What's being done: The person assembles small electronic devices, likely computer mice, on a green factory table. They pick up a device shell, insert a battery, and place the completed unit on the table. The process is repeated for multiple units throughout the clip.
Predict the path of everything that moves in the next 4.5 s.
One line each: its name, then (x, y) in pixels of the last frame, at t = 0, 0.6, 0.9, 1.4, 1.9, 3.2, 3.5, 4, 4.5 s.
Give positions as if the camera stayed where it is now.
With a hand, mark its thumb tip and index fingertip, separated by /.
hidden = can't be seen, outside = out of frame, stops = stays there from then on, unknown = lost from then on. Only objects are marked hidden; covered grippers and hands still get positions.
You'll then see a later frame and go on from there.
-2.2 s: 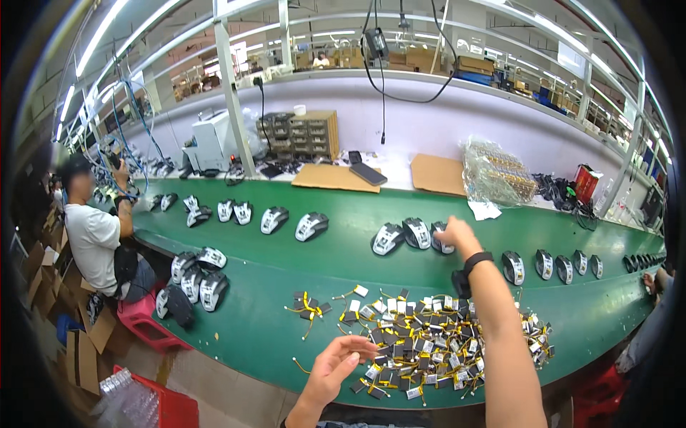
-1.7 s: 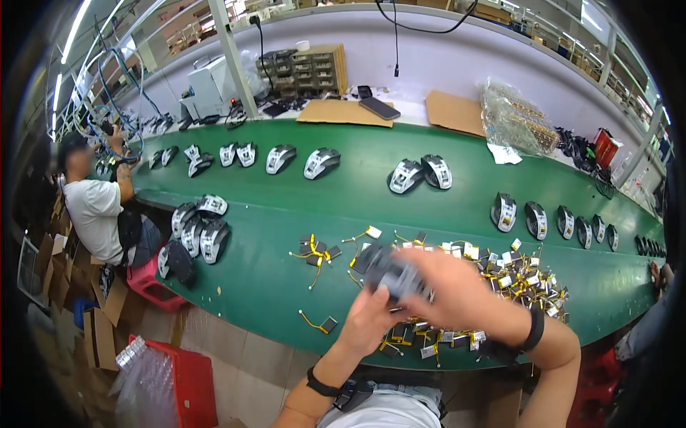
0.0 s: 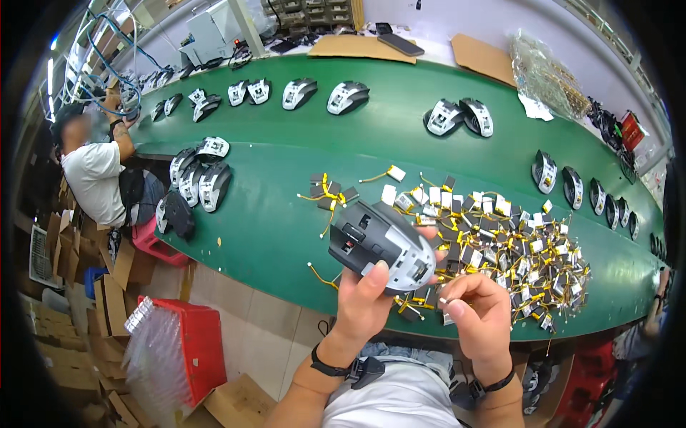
black and silver mouse shell: (383, 246) (383, 284) (378, 299) (384, 299) (387, 280) (386, 288) (381, 252) (391, 242) (387, 242)
small battery with yellow tape and wires: hidden hidden hidden hidden hidden hidden (467, 288) (454, 263) (445, 260)
left hand: (382, 263)/(402, 219) (401, 337)/(390, 231) (411, 347)/(399, 255) (422, 348)/(400, 251) (415, 326)/(400, 232) (414, 317)/(398, 239) (401, 283)/(401, 226) (385, 237)/(411, 218) (376, 226)/(414, 215)
right hand: (450, 306)/(449, 296) (437, 292)/(446, 290) (426, 296)/(440, 298) (422, 291)/(437, 296) (427, 281)/(435, 264) (416, 283)/(422, 273) (463, 293)/(477, 262) (444, 266)/(458, 249) (437, 269)/(442, 252)

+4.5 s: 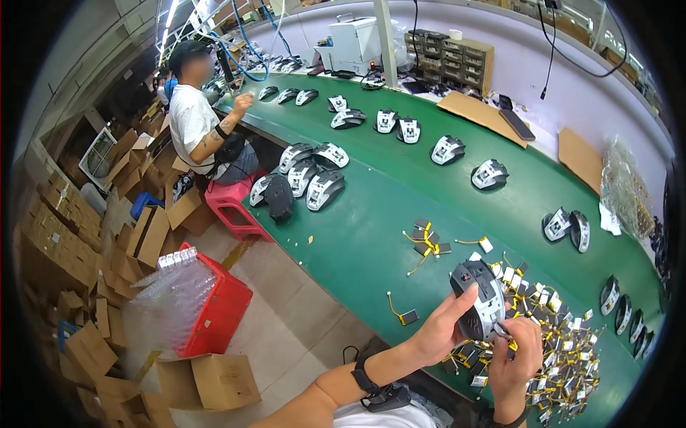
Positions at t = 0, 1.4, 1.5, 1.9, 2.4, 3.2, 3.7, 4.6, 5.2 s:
black and silver mouse shell: (478, 300) (486, 309) (485, 308) (482, 300) (478, 308) (481, 309) (476, 307) (489, 318) (485, 311)
small battery with yellow tape and wires: (503, 331) (490, 335) (490, 336) (491, 326) (484, 336) (493, 341) (489, 347) (489, 354) (486, 342)
left hand: (465, 284)/(493, 286) (476, 292)/(495, 295) (474, 292)/(494, 296) (461, 280)/(491, 280) (452, 287)/(492, 289) (456, 294)/(487, 285) (454, 318)/(483, 285) (468, 312)/(495, 298) (466, 291)/(496, 300)
right hand: (493, 336)/(504, 323) (487, 348)/(498, 339) (488, 348)/(496, 343) (488, 348)/(500, 340) (479, 355)/(487, 351) (489, 354)/(502, 345) (488, 352)/(492, 350) (479, 349)/(515, 326) (493, 357)/(499, 351)

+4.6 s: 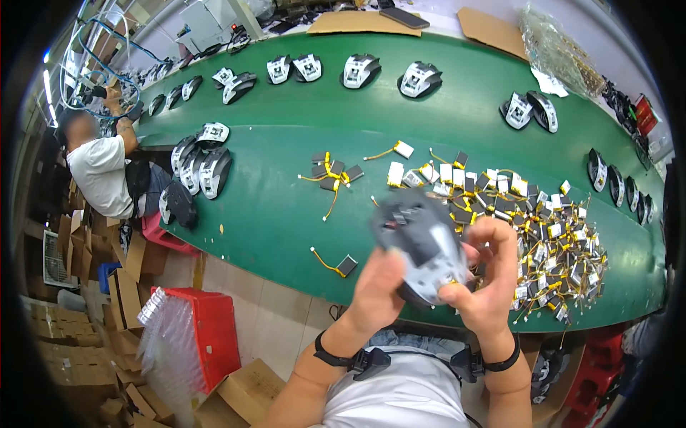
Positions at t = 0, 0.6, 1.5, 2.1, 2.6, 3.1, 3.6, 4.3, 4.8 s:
black and silver mouse shell: (420, 246) (413, 237) (419, 236) (430, 226) (564, 162) (586, 150) stops
black and silver mouse shell: (542, 111) (542, 111) (542, 111) (542, 111) (542, 111) (539, 107) (562, 106) (552, 192) (523, 225)
small battery with yellow tape and wires: (450, 285) (441, 269) (446, 264) (456, 258) (562, 181) (588, 156) stops
left hand: (388, 248)/(433, 209) (380, 219)/(435, 210) (383, 210)/(438, 208) (403, 205)/(443, 199) (566, 145)/(556, 147) (582, 126)/(567, 114) (572, 129)/(559, 86) (569, 181)/(569, 168) (532, 187)/(539, 155)
right hand: (435, 281)/(474, 235) (461, 280)/(463, 275) (462, 289)/(449, 276) (474, 292)/(464, 269) outside (606, 255)/(607, 248) (586, 187)/(585, 192) (583, 253)/(586, 248) (543, 287)/(555, 283)

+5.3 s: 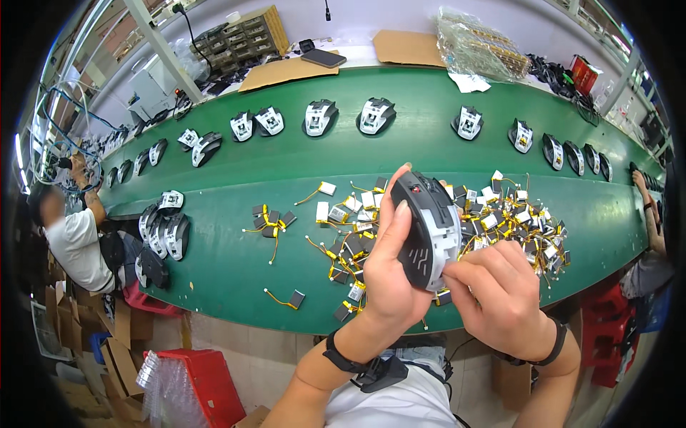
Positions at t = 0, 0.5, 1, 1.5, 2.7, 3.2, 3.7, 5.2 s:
black and silver mouse shell: (427, 230) (409, 234) (380, 235) (371, 240) (366, 248) (374, 251) (365, 244) (507, 142)
small battery with yellow tape and wires: (443, 297) hidden hidden hidden (381, 268) (396, 282) (384, 273) hidden
left hand: (397, 204)/(409, 169) (378, 213)/(383, 169) (345, 216)/(356, 170) (344, 222)/(352, 174) (340, 229)/(355, 198) (341, 228)/(366, 199) (334, 223)/(360, 198) (440, 246)/(433, 200)
right hand: (457, 281)/(457, 273) (438, 289)/(439, 287) (424, 292)/(415, 276) (413, 293)/(406, 291) (392, 281)/(396, 267) (397, 294)/(403, 278) (396, 289)/(398, 281) (498, 151)/(508, 132)

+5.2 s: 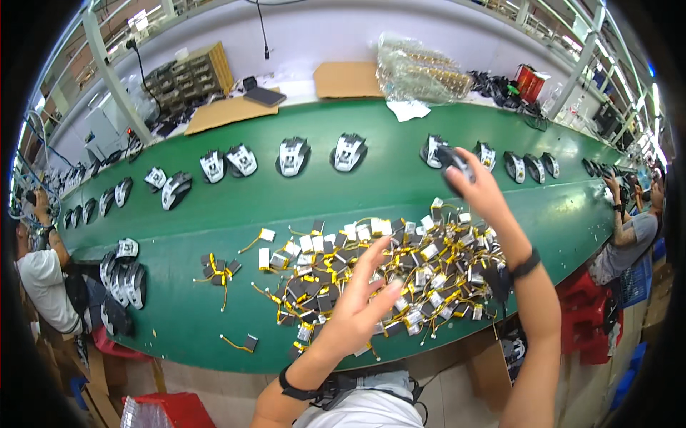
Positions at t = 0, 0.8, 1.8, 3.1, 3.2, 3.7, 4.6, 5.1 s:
black and silver mouse shell: (456, 167) (495, 176) stops
black and silver mouse shell: (433, 151) (421, 149) (420, 125) (421, 174) (419, 174) (418, 174) (426, 174) (426, 181)
small battery with yellow tape and wires: hidden hidden (454, 217) (431, 216) (429, 216) (427, 218) hidden hidden
left hand: (393, 283)/(382, 238) (434, 150)/(425, 135) (417, 109)/(427, 109) (426, 143)/(431, 151) (421, 144)/(426, 152) (417, 146)/(423, 153) (443, 171)/(440, 148) (441, 176)/(439, 153)
right hand: (447, 178)/(456, 156) (456, 185)/(453, 168) (458, 191)/(458, 192) (444, 198)/(442, 193) (443, 200)/(439, 194) (442, 204)/(440, 198) (445, 209)/(438, 210) (444, 210)/(437, 214)

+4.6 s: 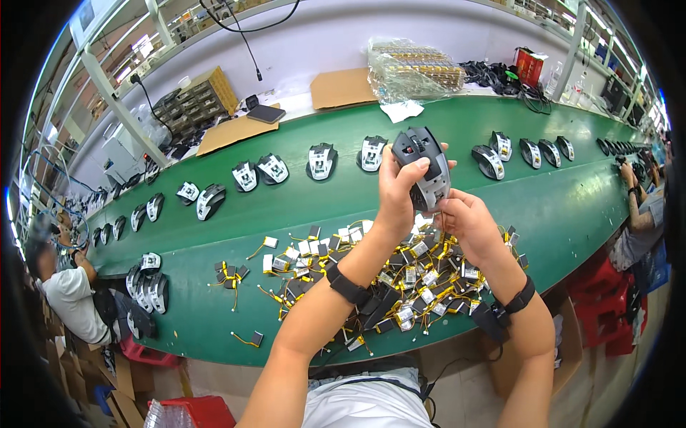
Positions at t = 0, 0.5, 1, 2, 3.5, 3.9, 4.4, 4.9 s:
black and silver mouse shell: (422, 169) (423, 177) (409, 174) (417, 187) (420, 185) (433, 181) (435, 166) (433, 167)
small battery with yellow tape and wires: hidden hidden (471, 184) (428, 206) (429, 196) (442, 192) (437, 177) (436, 177)
left hand: (424, 162)/(426, 140) (423, 167)/(424, 145) (399, 153)/(420, 148) (405, 156)/(427, 164) (401, 157)/(420, 163) (417, 155)/(428, 164) (440, 150)/(427, 152) (418, 151)/(391, 139)
right hand: (440, 201)/(434, 203) (439, 202)/(433, 207) (468, 195)/(471, 180) (435, 220)/(431, 206) (440, 236)/(433, 208) (445, 228)/(435, 201) (482, 226)/(482, 219) (471, 226)/(475, 224)

